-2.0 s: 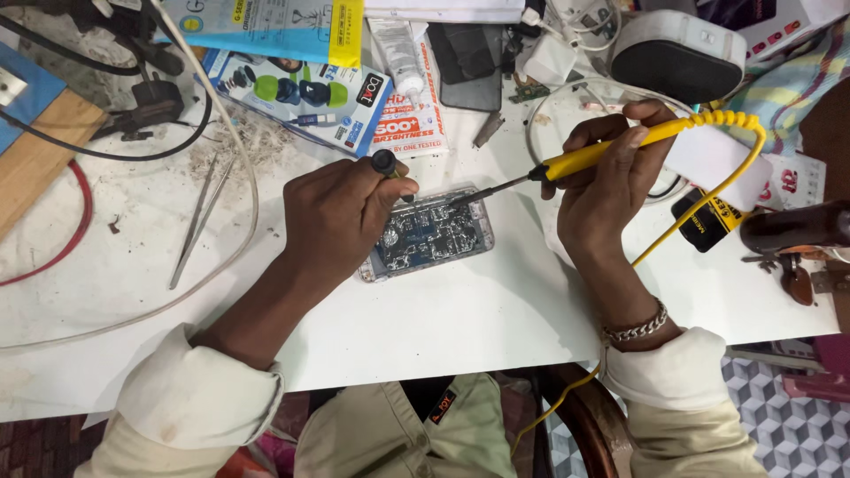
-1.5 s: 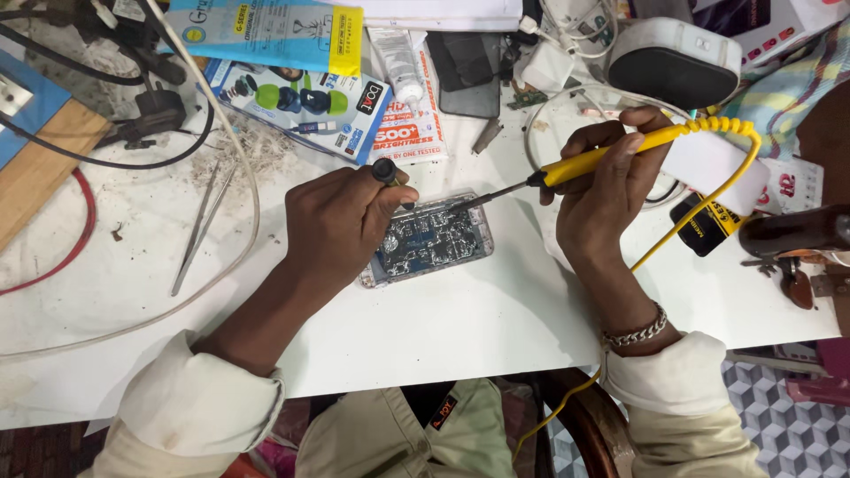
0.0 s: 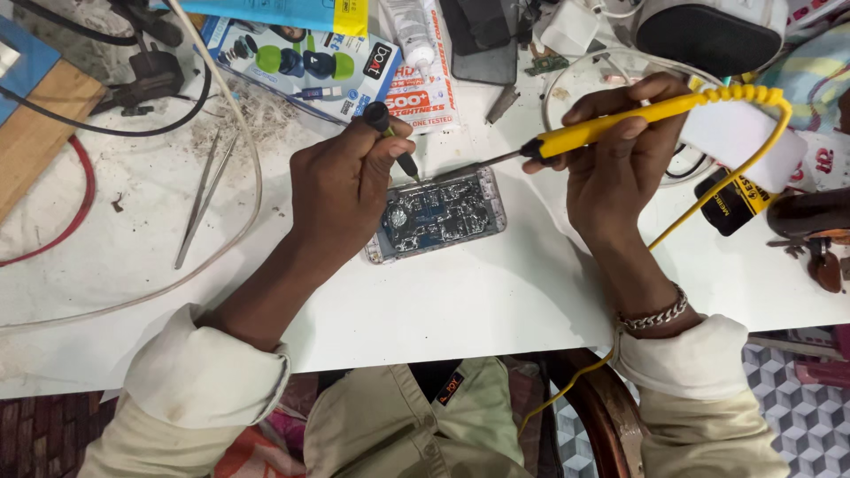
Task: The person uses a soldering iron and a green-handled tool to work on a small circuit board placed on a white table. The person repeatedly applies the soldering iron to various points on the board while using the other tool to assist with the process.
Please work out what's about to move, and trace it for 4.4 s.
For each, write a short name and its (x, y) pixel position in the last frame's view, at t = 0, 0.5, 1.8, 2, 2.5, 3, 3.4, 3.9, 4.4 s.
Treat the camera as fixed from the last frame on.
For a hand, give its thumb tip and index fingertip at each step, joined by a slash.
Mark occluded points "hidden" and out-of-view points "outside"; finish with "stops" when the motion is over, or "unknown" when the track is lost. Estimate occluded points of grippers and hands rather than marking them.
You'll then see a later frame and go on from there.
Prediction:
yellow soldering iron: (584, 134) (571, 141) (582, 141) (581, 140) (578, 143) (568, 151) (559, 155) (564, 148) (584, 132)
right hand: (643, 122)/(626, 106) (618, 132)/(607, 117) (633, 127)/(616, 120) (626, 128)/(616, 113) (624, 127)/(615, 125) (602, 129)/(609, 132) (585, 130)/(605, 131) (596, 118)/(604, 126) (626, 91)/(619, 97)

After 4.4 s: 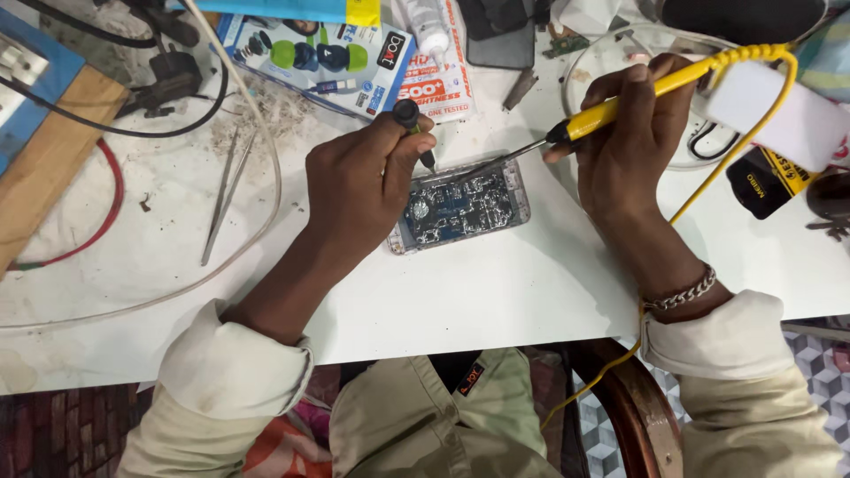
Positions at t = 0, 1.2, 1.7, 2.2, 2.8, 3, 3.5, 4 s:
yellow soldering iron: (600, 116) (598, 126) (586, 127) stops
left hand: (425, 138)/(418, 127) (417, 134)/(419, 128) (418, 124)/(420, 120) stops
right hand: (644, 70)/(637, 77) (630, 70)/(631, 80) (635, 70)/(622, 86) stops

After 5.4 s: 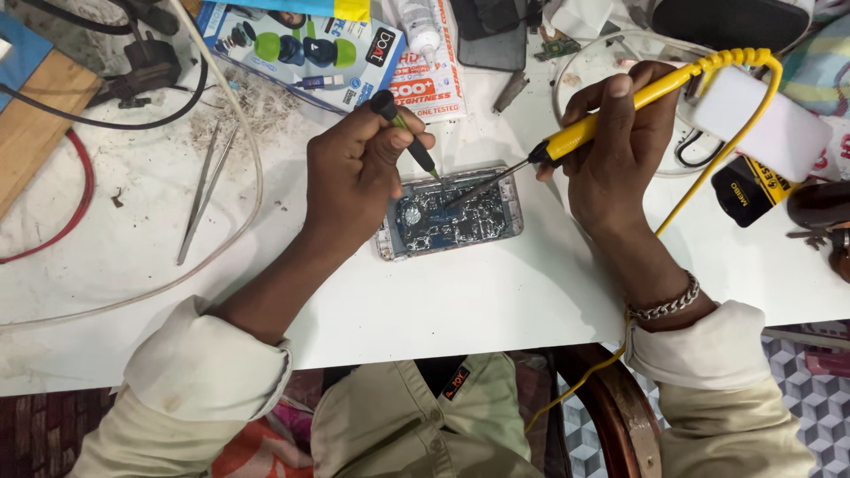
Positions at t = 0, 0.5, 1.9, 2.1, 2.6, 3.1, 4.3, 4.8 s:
yellow soldering iron: (580, 133) (580, 132) (590, 123) (594, 122) (599, 126) (631, 129) (619, 136) (620, 138)
green and black screwdriver: (410, 141) (408, 137) (404, 132) (404, 133) (407, 137) (404, 137) (379, 140) hidden
left hand: (405, 125)/(418, 133) (400, 123)/(413, 130) (403, 116)/(404, 127) (403, 118)/(404, 129) (412, 121)/(395, 134) (411, 120)/(400, 123) (377, 110)/(380, 115) unknown
right hand: (627, 80)/(617, 98) (627, 79)/(615, 97) (646, 75)/(631, 86) (655, 75)/(637, 81) (660, 78)/(644, 82) (710, 70)/(686, 70) (696, 87)/(670, 85) (694, 92)/(667, 89)

